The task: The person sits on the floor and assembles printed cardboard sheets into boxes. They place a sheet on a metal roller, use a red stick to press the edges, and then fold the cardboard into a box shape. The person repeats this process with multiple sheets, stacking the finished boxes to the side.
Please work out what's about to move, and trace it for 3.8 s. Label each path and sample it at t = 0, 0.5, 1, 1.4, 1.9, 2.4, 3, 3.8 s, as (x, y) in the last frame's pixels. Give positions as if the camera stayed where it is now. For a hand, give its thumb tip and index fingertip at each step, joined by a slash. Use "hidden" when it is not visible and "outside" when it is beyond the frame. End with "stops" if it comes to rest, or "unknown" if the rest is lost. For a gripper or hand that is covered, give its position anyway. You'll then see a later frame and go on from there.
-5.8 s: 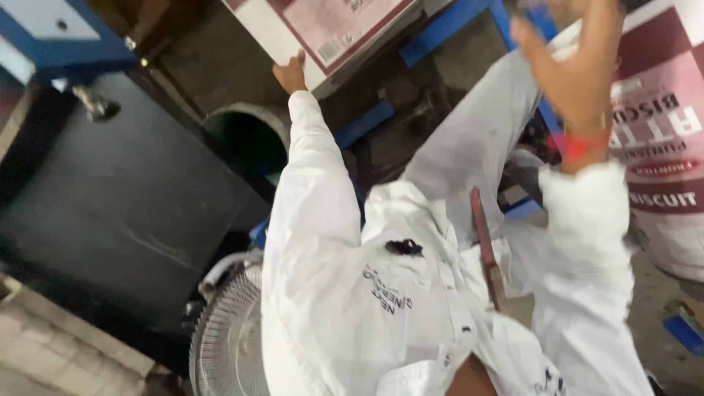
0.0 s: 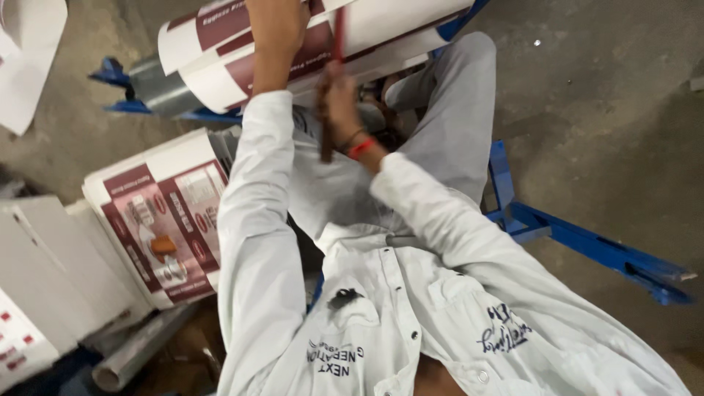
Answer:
red stick tool with wooden handle: (333, 77) (327, 164) (444, 36) (311, 138) (355, 122) (471, 25) (382, 96) (416, 54)
roll of maroon and white printed cardboard sheets: hidden hidden (313, 34) outside (337, 1) (338, 16) outside (325, 12)
right hand: (334, 71)/(323, 85) (304, 146)/(313, 164) (461, 7)/(441, 27) (297, 77)/(297, 100) (352, 117)/(360, 140) (485, 4)/(460, 27) (381, 66)/(376, 94) (421, 48)/(413, 72)

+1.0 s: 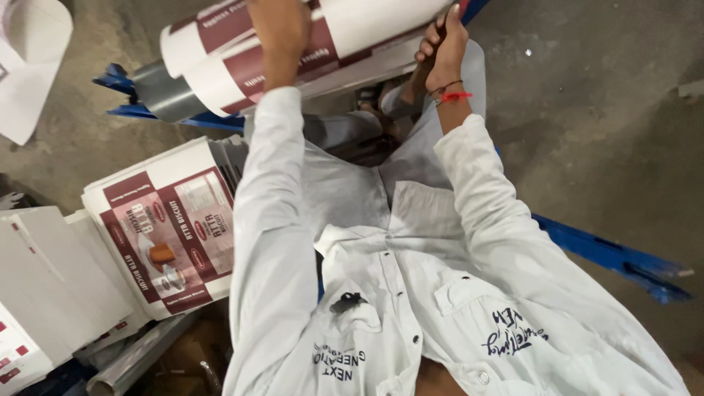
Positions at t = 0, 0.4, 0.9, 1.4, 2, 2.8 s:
red stick tool with wooden handle: (442, 38) (313, 139) (357, 123) (467, 28) (383, 97) (414, 56)
roll of maroon and white printed cardboard sheets: (313, 38) outside (338, 6) (339, 20) outside (325, 17)
left hand: (297, 1)/outside (348, 21)/outside outside outside (344, 24)/outside outside
right hand: (457, 10)/(438, 30) (299, 80)/(299, 103) (354, 118)/(361, 141) (481, 7)/(457, 30) (382, 67)/(377, 95) (419, 51)/(412, 73)

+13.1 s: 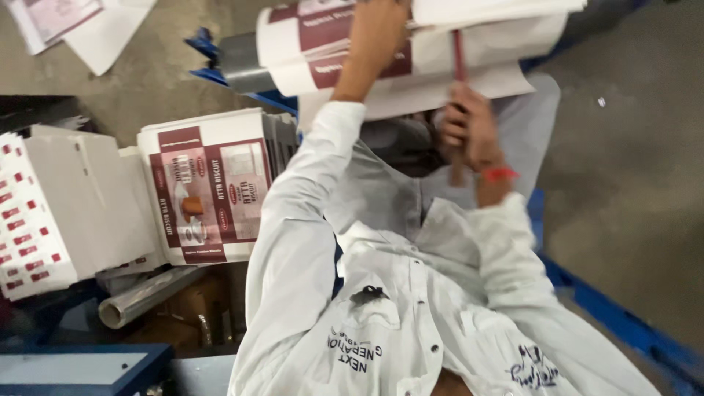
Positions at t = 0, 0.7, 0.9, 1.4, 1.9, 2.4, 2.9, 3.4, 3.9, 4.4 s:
red stick tool with wooden handle: (459, 99) (509, 85) (539, 79) (372, 157) (476, 94) (487, 91) (528, 83) (445, 94) (460, 112) (469, 104)
roll of maroon and white printed cardboard sheets: (412, 38) (401, 32) (402, 41) (427, 29) (420, 11) (421, 18) (396, 43) (395, 46) (414, 22) (414, 32)
left hand: (420, 32)/outside outside (390, 12)/outside (398, 25)/(399, 3) (417, 56)/outside (401, 30)/outside (390, 27)/outside (392, 10)/(390, 1) (394, 38)/outside (397, 7)/outside
right hand: (454, 89)/(458, 103) (509, 84)/(495, 102) (543, 61)/(524, 77) (356, 117)/(354, 125) (480, 74)/(475, 94) (488, 75)/(481, 93) (543, 66)/(523, 81) (450, 82)/(436, 103) (461, 99)/(455, 119) (472, 101)/(461, 119)

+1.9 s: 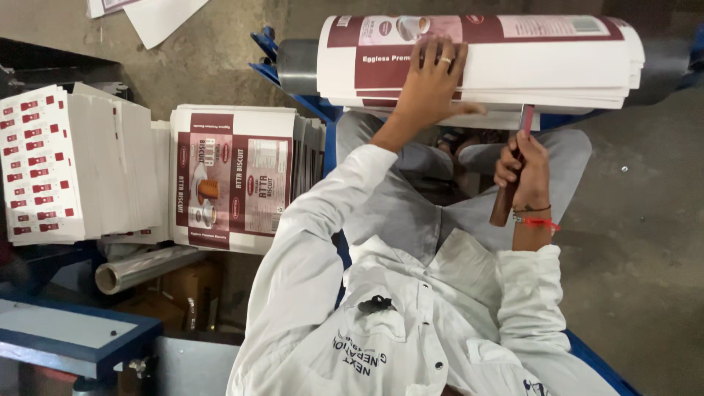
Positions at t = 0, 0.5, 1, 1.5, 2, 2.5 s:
red stick tool with wooden handle: (518, 148) (528, 147) (569, 147) (486, 141) (499, 162) (509, 156)
roll of maroon and white printed cardboard sheets: (479, 61) (477, 66) (448, 84) (446, 86) (471, 70) (467, 77)
left hand: (466, 100)/(460, 43) (454, 73)/(462, 33) (445, 68)/(455, 35) (450, 53)/(450, 44) (448, 80)/(455, 45) (456, 52)/(461, 24)
right hand: (526, 131)/(517, 148) (533, 132)/(522, 148) (587, 134)/(564, 144) (493, 131)/(475, 147) (503, 150)/(493, 167) (513, 154)/(498, 168)

